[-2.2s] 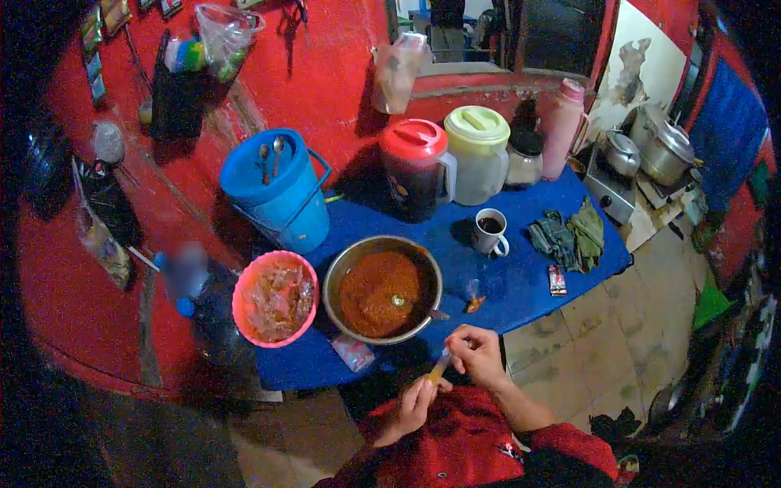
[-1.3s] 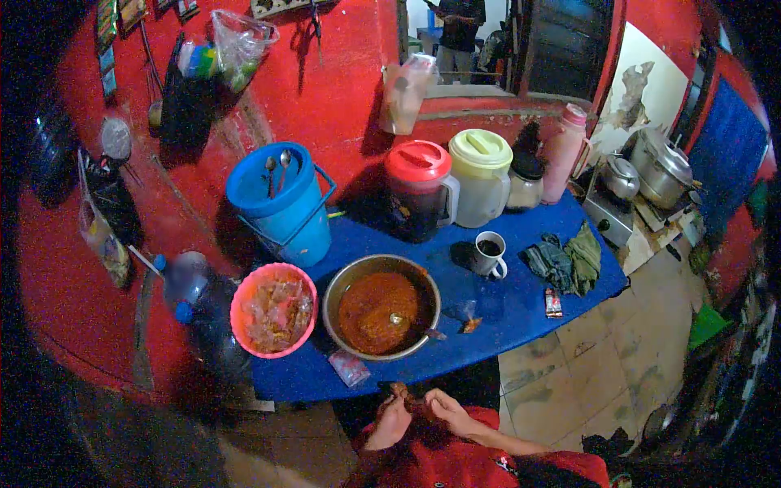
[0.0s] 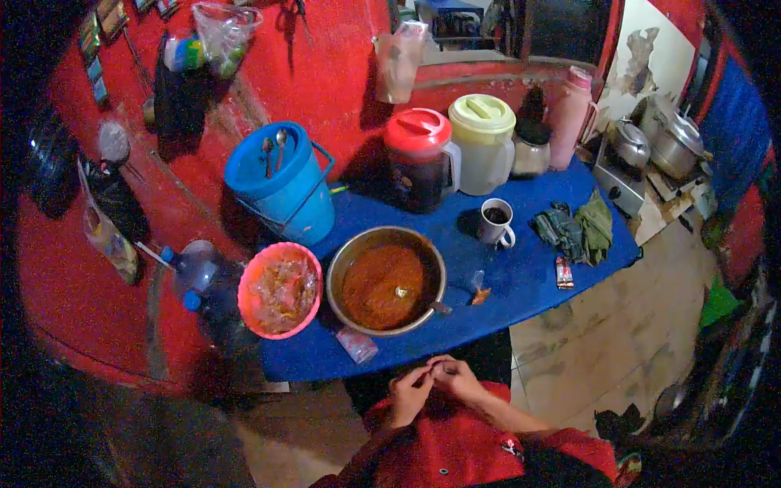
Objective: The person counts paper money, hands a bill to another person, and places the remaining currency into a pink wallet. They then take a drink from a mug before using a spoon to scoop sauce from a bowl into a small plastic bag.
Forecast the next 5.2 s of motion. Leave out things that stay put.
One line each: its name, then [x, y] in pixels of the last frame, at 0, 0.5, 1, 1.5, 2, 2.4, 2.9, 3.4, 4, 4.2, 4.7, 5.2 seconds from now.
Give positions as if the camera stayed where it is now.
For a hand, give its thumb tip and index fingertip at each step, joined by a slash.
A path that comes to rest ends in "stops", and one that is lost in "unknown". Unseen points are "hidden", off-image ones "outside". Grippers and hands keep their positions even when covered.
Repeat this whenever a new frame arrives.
small sauce-filled plastic bag: [432, 370] [410, 373] [480, 292] stops
small clear plastic bag: hidden hidden [370, 347] [381, 351] [418, 383] [419, 366] [422, 372] [419, 365] [415, 373] [414, 368] [409, 370] [415, 369]
left hand: [431, 371]/[428, 365] [397, 365]/[397, 365] [375, 357]/[374, 353] [389, 366]/[386, 348] [394, 378]/[390, 350] [408, 358]/[406, 360] [416, 361]/[414, 361] [410, 357]/[408, 361] stops
right hand: [433, 369]/[431, 372] [433, 376]/[433, 373] [403, 367]/[393, 355] [388, 355]/[391, 348] [417, 377]/[422, 382] [433, 351]/[431, 355] [432, 354]/[432, 351] [430, 354]/[435, 357] [420, 358]/[424, 363] [414, 361]/[417, 369] [418, 360]/[419, 362] [416, 360]/[416, 357]

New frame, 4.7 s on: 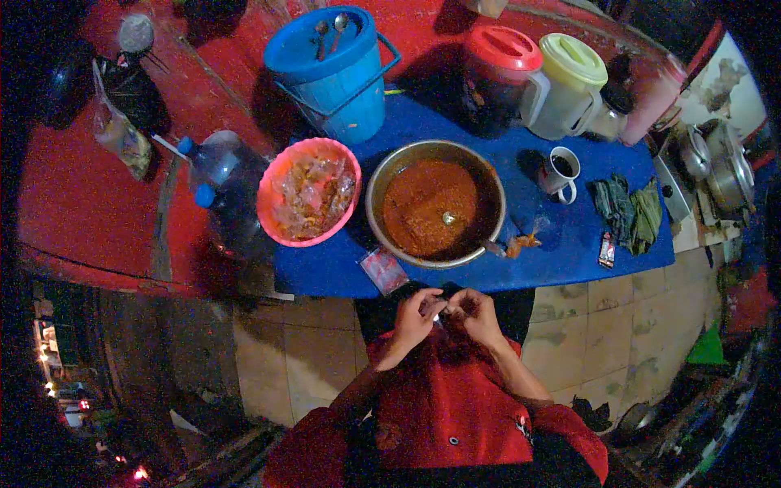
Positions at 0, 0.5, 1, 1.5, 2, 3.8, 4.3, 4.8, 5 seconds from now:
small clear plastic bag: [438, 310] [445, 310] [455, 320] [454, 317] [451, 324] [440, 311] [439, 322] [437, 325] [424, 309]
left hand: [441, 298]/[438, 293] [441, 299]/[437, 297] [451, 315]/[446, 311] [455, 321]/[447, 313] [460, 335]/[447, 327] [423, 323]/[436, 306] [440, 324]/[437, 302] [447, 326]/[454, 307] [425, 307]/[423, 285]
right hand: [451, 301]/[451, 302] [451, 302]/[450, 298] [453, 314]/[454, 325] [459, 313]/[459, 313] [451, 330]/[447, 332] [454, 315]/[453, 300] [439, 345]/[436, 324] [433, 359]/[424, 346] [498, 263]/[511, 244]

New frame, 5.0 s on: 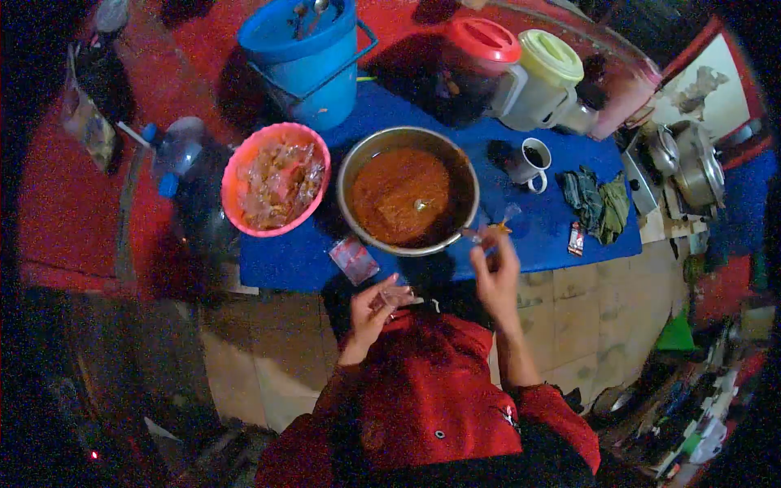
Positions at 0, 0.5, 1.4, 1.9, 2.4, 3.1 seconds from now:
small clear plastic bag: [398, 296] [361, 263] [367, 243] [385, 238] [370, 248] [404, 285]
metal spoon: [447, 221] [426, 187] [440, 200] [444, 191] [448, 213] [453, 220]
left hand: [399, 295]/[396, 272] [342, 262]/[349, 243] [370, 233]/[360, 216] [400, 231]/[389, 214] [377, 244]/[361, 215] [415, 281]/[410, 276]
right hand: [473, 248]/[485, 230] [437, 169]/[441, 175] [464, 199]/[467, 202] [475, 163]/[475, 171] [478, 211]/[481, 208] [428, 269]/[430, 253]

